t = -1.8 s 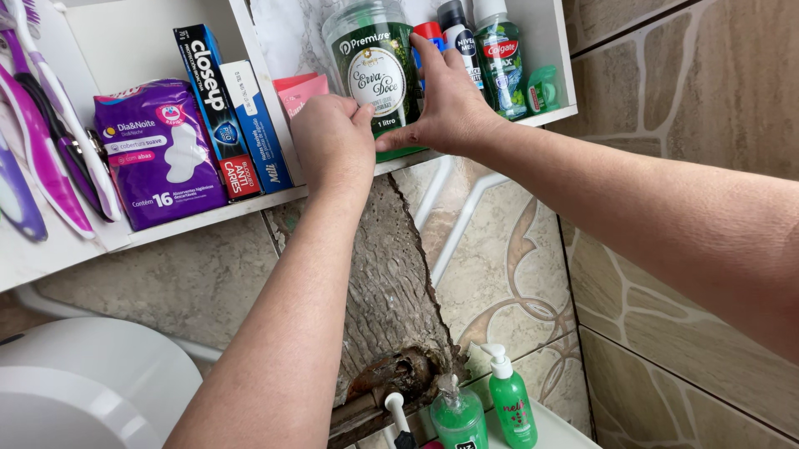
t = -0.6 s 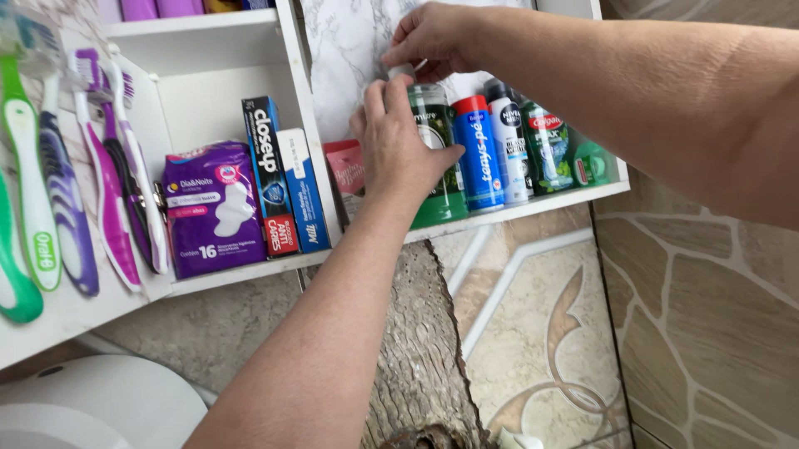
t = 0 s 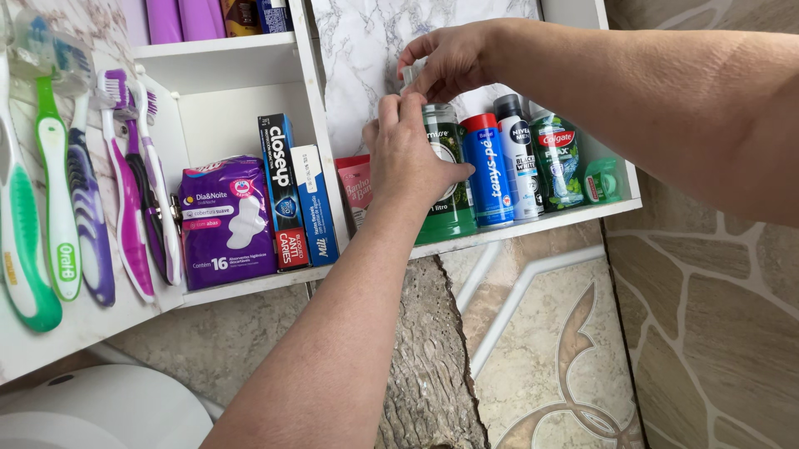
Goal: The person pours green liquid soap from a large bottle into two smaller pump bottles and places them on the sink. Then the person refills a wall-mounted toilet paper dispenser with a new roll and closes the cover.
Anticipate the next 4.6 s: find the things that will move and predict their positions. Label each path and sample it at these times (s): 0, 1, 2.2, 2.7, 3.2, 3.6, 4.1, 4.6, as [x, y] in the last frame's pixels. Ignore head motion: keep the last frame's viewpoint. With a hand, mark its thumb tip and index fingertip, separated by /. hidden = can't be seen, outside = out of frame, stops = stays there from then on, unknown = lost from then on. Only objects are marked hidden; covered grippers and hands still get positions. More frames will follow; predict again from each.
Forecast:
right hand: [407, 96]/[399, 77] [413, 86]/[387, 81] [404, 84]/[408, 76] [394, 77]/[411, 61] [397, 91]/[413, 80] [400, 95]/[406, 85] [388, 86]/[422, 81] [400, 96]/[409, 75]

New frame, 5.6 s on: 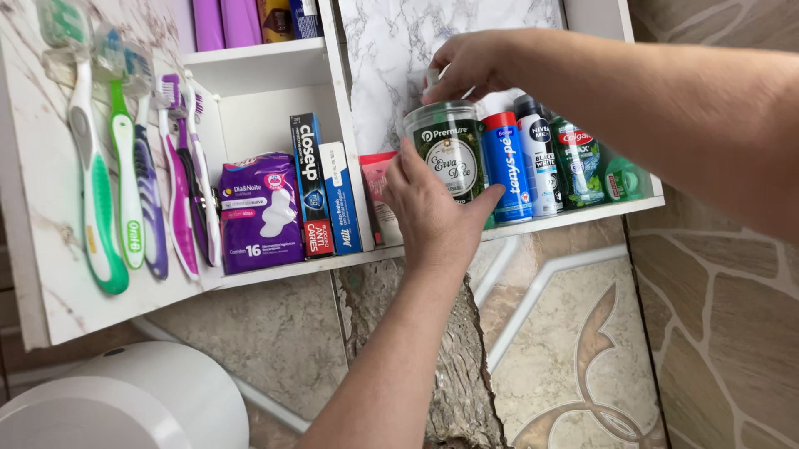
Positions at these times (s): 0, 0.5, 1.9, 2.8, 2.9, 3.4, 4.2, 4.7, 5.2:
large green soap bottle: [449, 160] [431, 165] [386, 175] [396, 167] [398, 167] [396, 166] [402, 174] stops
pink cream tube: [380, 195] [380, 195] [460, 177] [480, 182] [483, 181] [484, 183] [487, 178] [474, 179] [461, 182]
left hand: [501, 194]/[400, 139] [500, 199]/[353, 140] [453, 205]/[322, 148] [449, 206]/[441, 158] [451, 206]/[444, 162] [452, 204]/[442, 159] [445, 172]/[437, 151] stops
right hand: [427, 99]/[432, 81] [445, 33]/[439, 39] [438, 191]/[437, 169] [466, 190]/[455, 162] [465, 190]/[453, 164] [473, 186]/[460, 168] [480, 190]/[476, 164] [475, 197]/[479, 169] [460, 208]/[480, 187]

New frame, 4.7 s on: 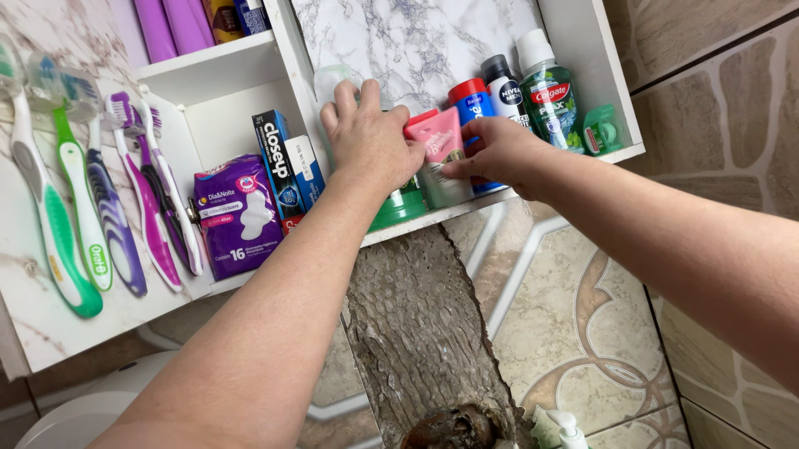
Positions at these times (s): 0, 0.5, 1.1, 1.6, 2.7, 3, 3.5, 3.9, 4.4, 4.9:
slim green pump bottle: [569, 437] [569, 437] [569, 437] [569, 437] [569, 437] [569, 437] [569, 437] outside outside outside
left hand: [410, 149]/[403, 132] [406, 150]/[400, 135] [408, 150]/[402, 135] [456, 197]/[451, 183] [499, 199]/[471, 210] [497, 204]/[467, 206] [491, 329]/[469, 297] outside outside outside
right hand: [442, 173]/[447, 146] [433, 186]/[452, 163] [424, 171]/[423, 165] [430, 100]/[424, 101] [443, 109]/[433, 112] [441, 99]/[430, 97] [526, 217]/[540, 231] outside/[602, 420] outside/[573, 426] [586, 445]/[563, 424]

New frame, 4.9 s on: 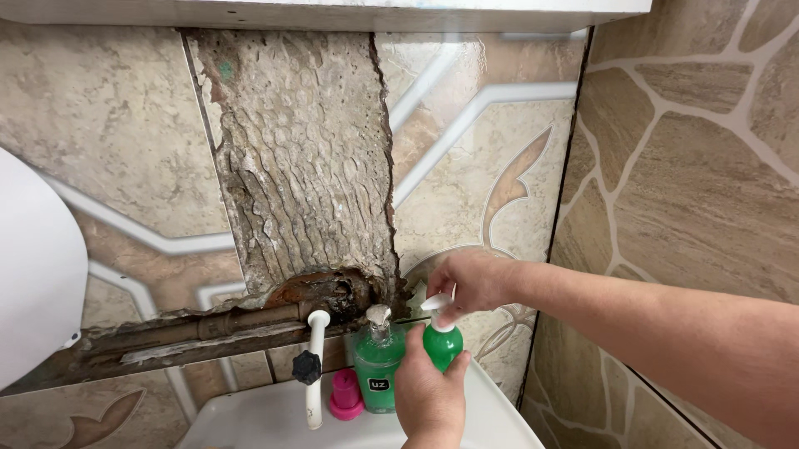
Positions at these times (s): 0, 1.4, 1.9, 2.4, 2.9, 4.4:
slim green pump bottle: [442, 343] [442, 357] [440, 358] [440, 358] [441, 354] [436, 405]
clear pump bottle with black label: [380, 367] [380, 367] [380, 367] [386, 366] [392, 361] [375, 419]
left hand: [466, 357]/[423, 328] [439, 394]/[430, 345] [441, 401]/[415, 353] [405, 377]/[350, 328] [415, 373]/[366, 326] outside
right hand: [447, 327]/[433, 306] [466, 393]/[455, 346] [464, 403]/[472, 355] [463, 426]/[462, 400] [441, 367]/[436, 315] outside

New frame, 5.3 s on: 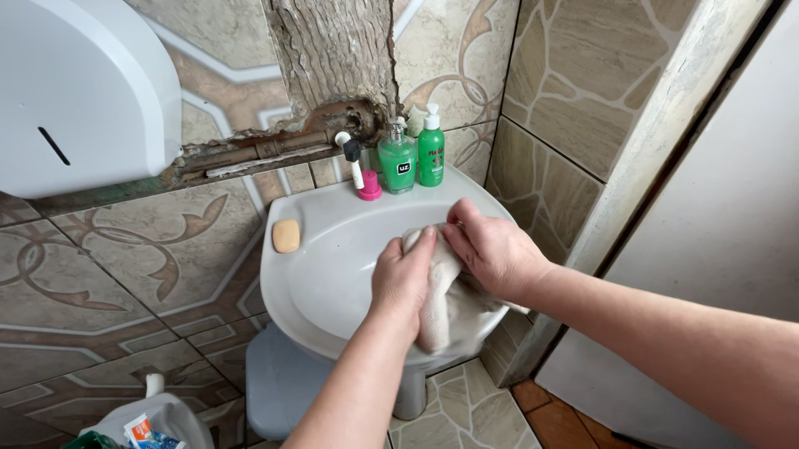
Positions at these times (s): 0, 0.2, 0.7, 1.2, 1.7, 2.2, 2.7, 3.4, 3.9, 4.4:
beige cloth: [449, 293] [424, 298] [457, 358] [435, 349] [432, 355] [414, 372] [372, 322] hidden hidden hidden
left hand: [430, 234]/[427, 244] [420, 259]/[405, 256] [440, 362]/[421, 363] [428, 371]/[430, 341] [429, 378]/[423, 346] [406, 394]/[389, 339] outside outside outside outside
right hand: [447, 232]/[453, 229] [448, 247]/[436, 236] [461, 289]/[447, 276] [451, 386]/[433, 329] [451, 387]/[434, 337] [452, 387]/[431, 330] [193, 424]/[195, 385] outside outside outside

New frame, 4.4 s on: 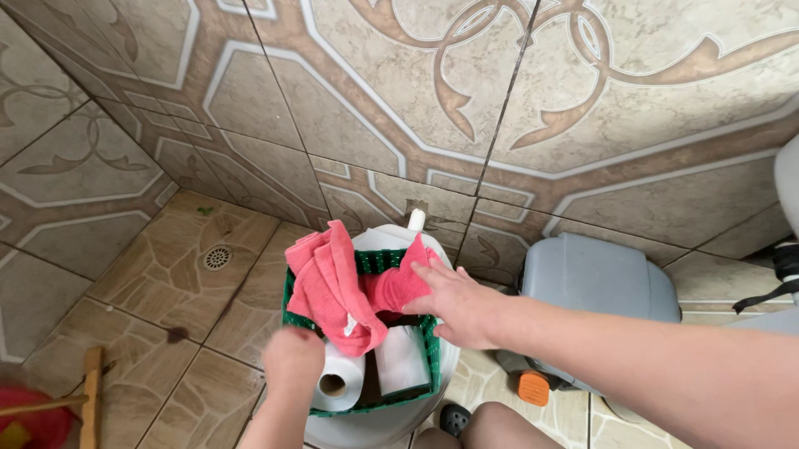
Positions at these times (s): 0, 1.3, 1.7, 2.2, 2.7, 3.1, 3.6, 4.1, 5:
dark pink towel: [399, 284] [600, 350] [600, 350] hidden hidden hidden hidden hidden hidden
toilet paper roll: [337, 378] outside hidden hidden hidden hidden hidden hidden hidden
left hand: [324, 346]/[320, 342] [672, 131]/[601, 78] unknown
right hand: [441, 339]/[404, 313] outside unknown

